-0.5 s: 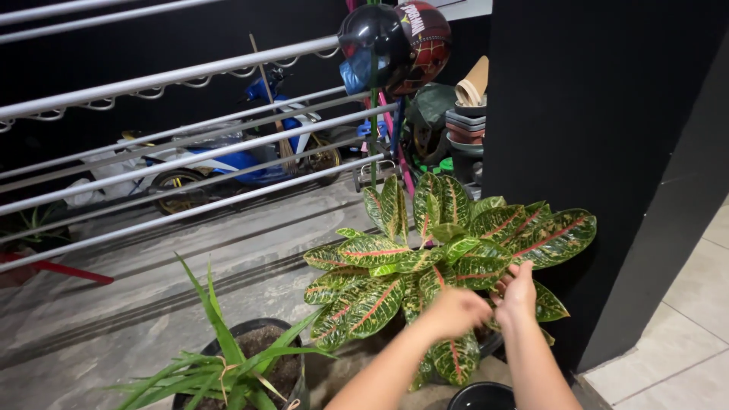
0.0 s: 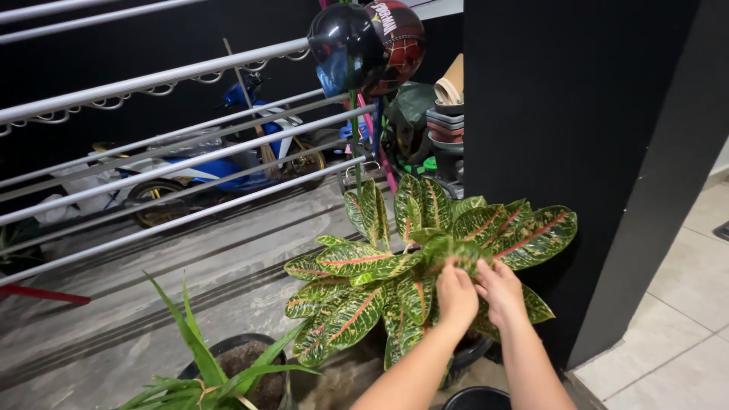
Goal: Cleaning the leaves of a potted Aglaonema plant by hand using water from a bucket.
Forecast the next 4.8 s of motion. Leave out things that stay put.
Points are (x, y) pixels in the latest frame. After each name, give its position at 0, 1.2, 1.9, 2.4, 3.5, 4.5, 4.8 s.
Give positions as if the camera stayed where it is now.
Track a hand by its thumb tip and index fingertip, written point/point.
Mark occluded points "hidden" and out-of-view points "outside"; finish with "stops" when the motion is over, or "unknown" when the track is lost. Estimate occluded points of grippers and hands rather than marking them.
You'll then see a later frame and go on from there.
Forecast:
left hand: (460, 273)/(458, 260) (437, 252)/(435, 266) (451, 264)/(461, 278) (461, 285)/(458, 293) (426, 234)/(422, 243) (441, 214)/(451, 234) (446, 224)/(437, 246)
right hand: (482, 260)/(483, 258) (457, 260)/(435, 260) (482, 260)/(451, 267) (475, 261)/(443, 262) (550, 247)/(513, 231) (477, 248)/(435, 246) (481, 247)/(439, 243)

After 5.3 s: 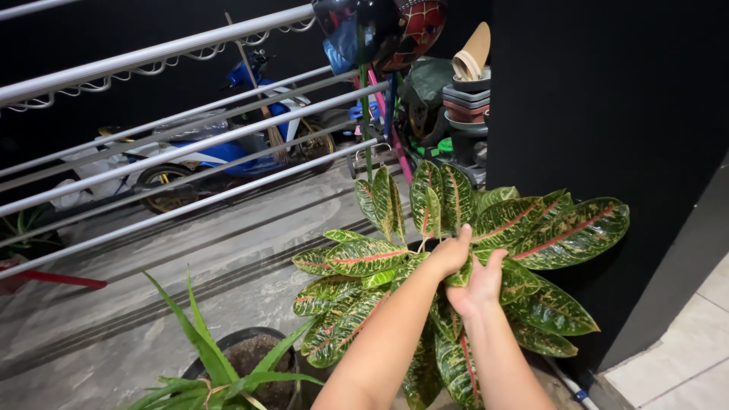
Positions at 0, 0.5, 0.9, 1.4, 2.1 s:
left hand: (468, 225)/(463, 240) (476, 234)/(475, 242) (480, 263)/(470, 250) (461, 291)/(475, 284) (454, 341)/(456, 340)
right hand: (508, 251)/(466, 250) (511, 254)/(456, 242) (514, 257)/(469, 249) (521, 256)/(485, 266) (486, 266)/(470, 271)

